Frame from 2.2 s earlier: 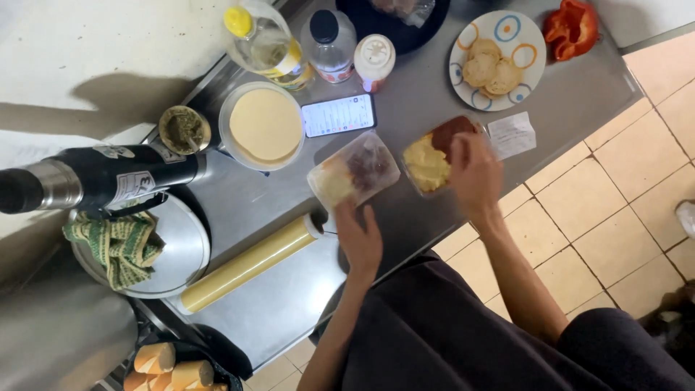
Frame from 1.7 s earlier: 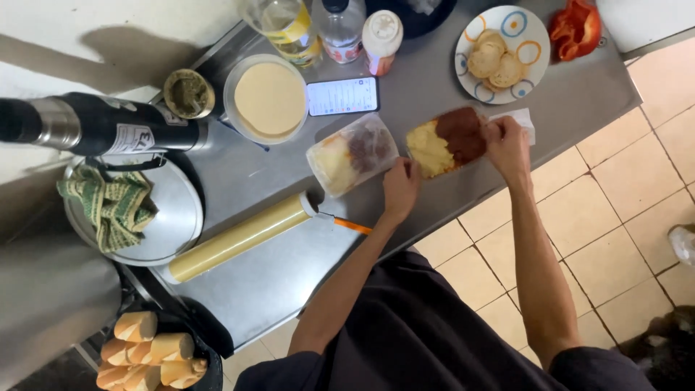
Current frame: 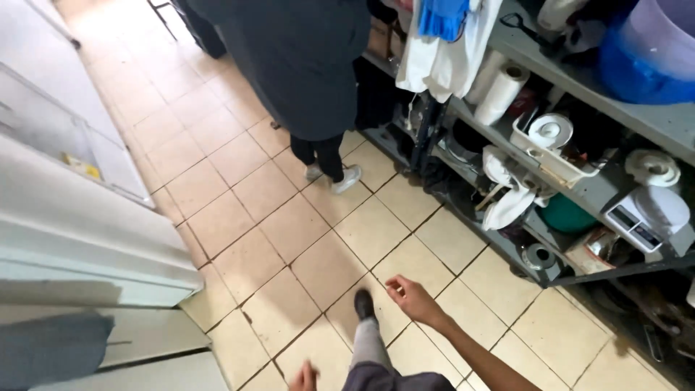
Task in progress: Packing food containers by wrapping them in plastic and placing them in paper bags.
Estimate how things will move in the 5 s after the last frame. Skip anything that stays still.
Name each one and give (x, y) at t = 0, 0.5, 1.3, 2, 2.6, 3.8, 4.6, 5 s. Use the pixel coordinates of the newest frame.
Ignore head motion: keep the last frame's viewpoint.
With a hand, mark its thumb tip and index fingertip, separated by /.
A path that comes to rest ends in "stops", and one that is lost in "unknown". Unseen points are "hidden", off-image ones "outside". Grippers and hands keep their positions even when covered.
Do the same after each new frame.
right hand: (388, 290)/(388, 286) (444, 190)/(444, 188) (490, 67)/(506, 46) (501, 67)/(512, 58) (494, 72)/(510, 64) (490, 79)/(501, 73) (483, 74)/(496, 70) (481, 82)/(493, 79)

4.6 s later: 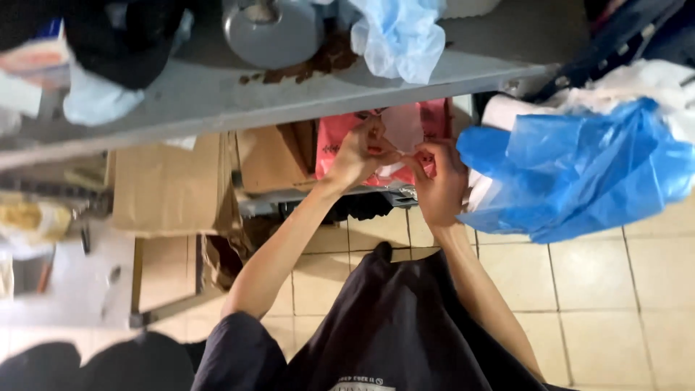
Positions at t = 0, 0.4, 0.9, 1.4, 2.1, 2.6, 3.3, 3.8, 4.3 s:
translucent plastic sheet: hidden hidden hidden hidden (412, 165) (412, 168) (332, 298) outside outside
left hand: (397, 157)/(382, 139) (407, 161)/(398, 141) (405, 157)/(408, 144) (411, 173)/(415, 153) (404, 163)/(404, 149) (411, 170)/(404, 161) (423, 174)/(439, 160) outside outside
right hand: (405, 157)/(421, 147) (408, 165)/(420, 152) (424, 166)/(443, 162) (428, 166)/(450, 167) (423, 172)/(445, 174) (422, 175)/(443, 175) (288, 379)/(289, 377) outside outside

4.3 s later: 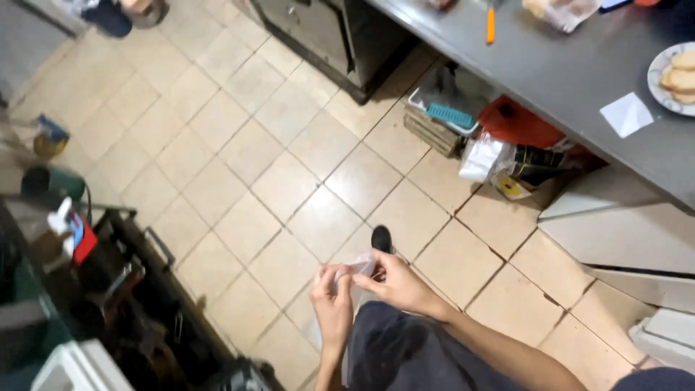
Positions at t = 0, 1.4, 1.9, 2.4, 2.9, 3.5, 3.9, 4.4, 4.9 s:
translucent plastic sheet: (350, 277) outside outside outside outside outside outside outside outside
left hand: (347, 276)/(349, 276) (387, 5)/outside (380, 10)/outside (372, 7)/outside outside (354, 14)/outside (354, 6)/outside outside outside
right hand: (358, 283)/(357, 269) (419, 5)/(422, 8) outside (361, 8)/outside (346, 4)/outside (362, 22)/(387, 2) (369, 16)/outside outside outside

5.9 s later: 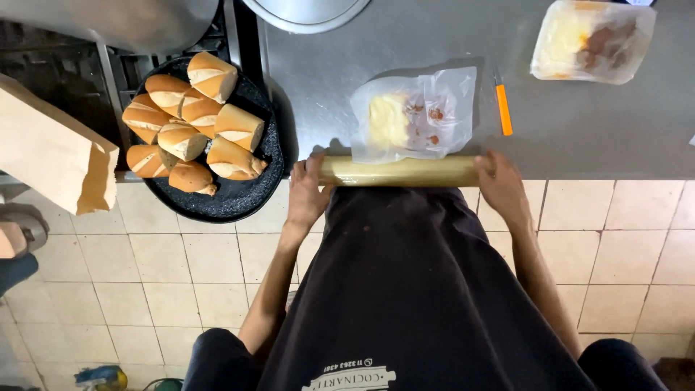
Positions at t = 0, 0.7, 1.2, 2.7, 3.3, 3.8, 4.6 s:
translucent plastic sheet: (415, 114) (415, 114) (415, 114) (428, 111) (420, 119) (414, 120) (415, 134)
roll of cling film: (400, 172) (403, 165) (416, 163) stops
left hand: (331, 187)/(321, 155) (335, 182)/(342, 171) (326, 192)/(329, 189) (403, 97)/(410, 80) (372, 123)/(359, 129) (367, 118)/(371, 115) (369, 118)/(370, 98)
right hand: (478, 161)/(490, 152) (455, 182)/(455, 177) (474, 203)/(469, 192) (456, 55)/(461, 38) (456, 116)/(464, 119) (450, 120)/(453, 122) (451, 114)/(424, 124)

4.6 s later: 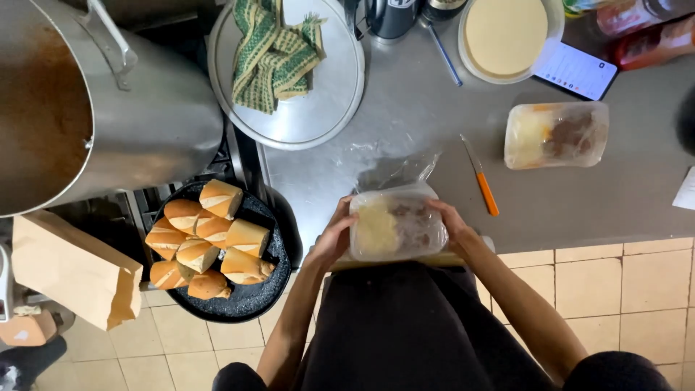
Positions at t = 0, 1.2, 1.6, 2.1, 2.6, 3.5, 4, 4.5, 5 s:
food container with mashed potato and red sauce: (396, 225) (397, 237) (389, 232) (395, 200) (403, 179) (398, 252) (392, 243) (395, 247) (390, 260)
translucent plastic sheet: (396, 225) (398, 240) (390, 235) (395, 203) (403, 180) (399, 252) (392, 243) (396, 247) (390, 260)
roll of cling film: (402, 262) (402, 262) (402, 262) (402, 262) (402, 262) (402, 262) (387, 198) (391, 188) (391, 177)
left hand: (356, 214)/(357, 194) (363, 201)/(402, 209) (348, 199)/(380, 200) (351, 166)/(379, 171) (352, 138)/(384, 148) (367, 225)/(370, 224) (384, 231)/(384, 222) (383, 229)/(386, 222) (379, 207)/(385, 205)
right hand: (429, 198)/(409, 204) (443, 205)/(423, 201) (432, 203)/(407, 212) (442, 168)/(412, 176) (461, 140)/(424, 150) (426, 218)/(431, 226) (401, 215)/(393, 183) (398, 203)/(397, 164) (401, 192)/(397, 153)

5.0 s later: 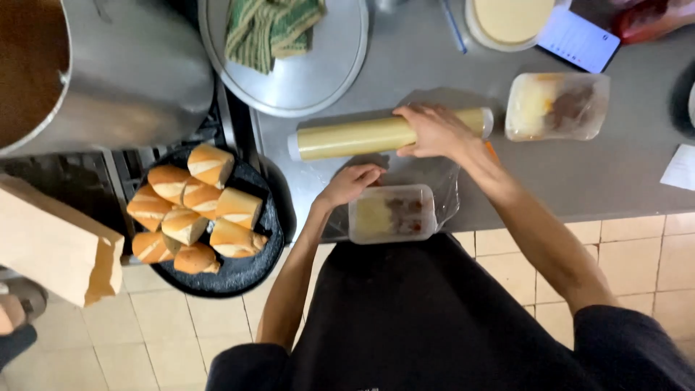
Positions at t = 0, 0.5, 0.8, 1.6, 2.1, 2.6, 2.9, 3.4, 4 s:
roll of cling film: (391, 134) (385, 151) (385, 151) (385, 151) (385, 151) (385, 151) (385, 151) (377, 143) (389, 129)
orange-handled knife: (491, 152) (491, 152) (481, 172) (347, 178) (532, 179) (478, 171) hidden hidden hidden
left hand: (376, 172)/(382, 171) (334, 173)/(349, 174) (319, 184)/(319, 181) (327, 204)/(316, 172) (327, 201)/(318, 166) (324, 195)/(310, 172) (325, 195)/(313, 172) (323, 194)/(308, 188) (324, 193)/(318, 193)
right hand: (400, 153)/(396, 112) (454, 165)/(450, 164) (475, 195)/(489, 174) (383, 191)/(350, 179) (564, 205)/(535, 178) (493, 204)/(486, 179) (464, 187)/(478, 160) (398, 160)/(398, 122) (411, 150)/(415, 109)

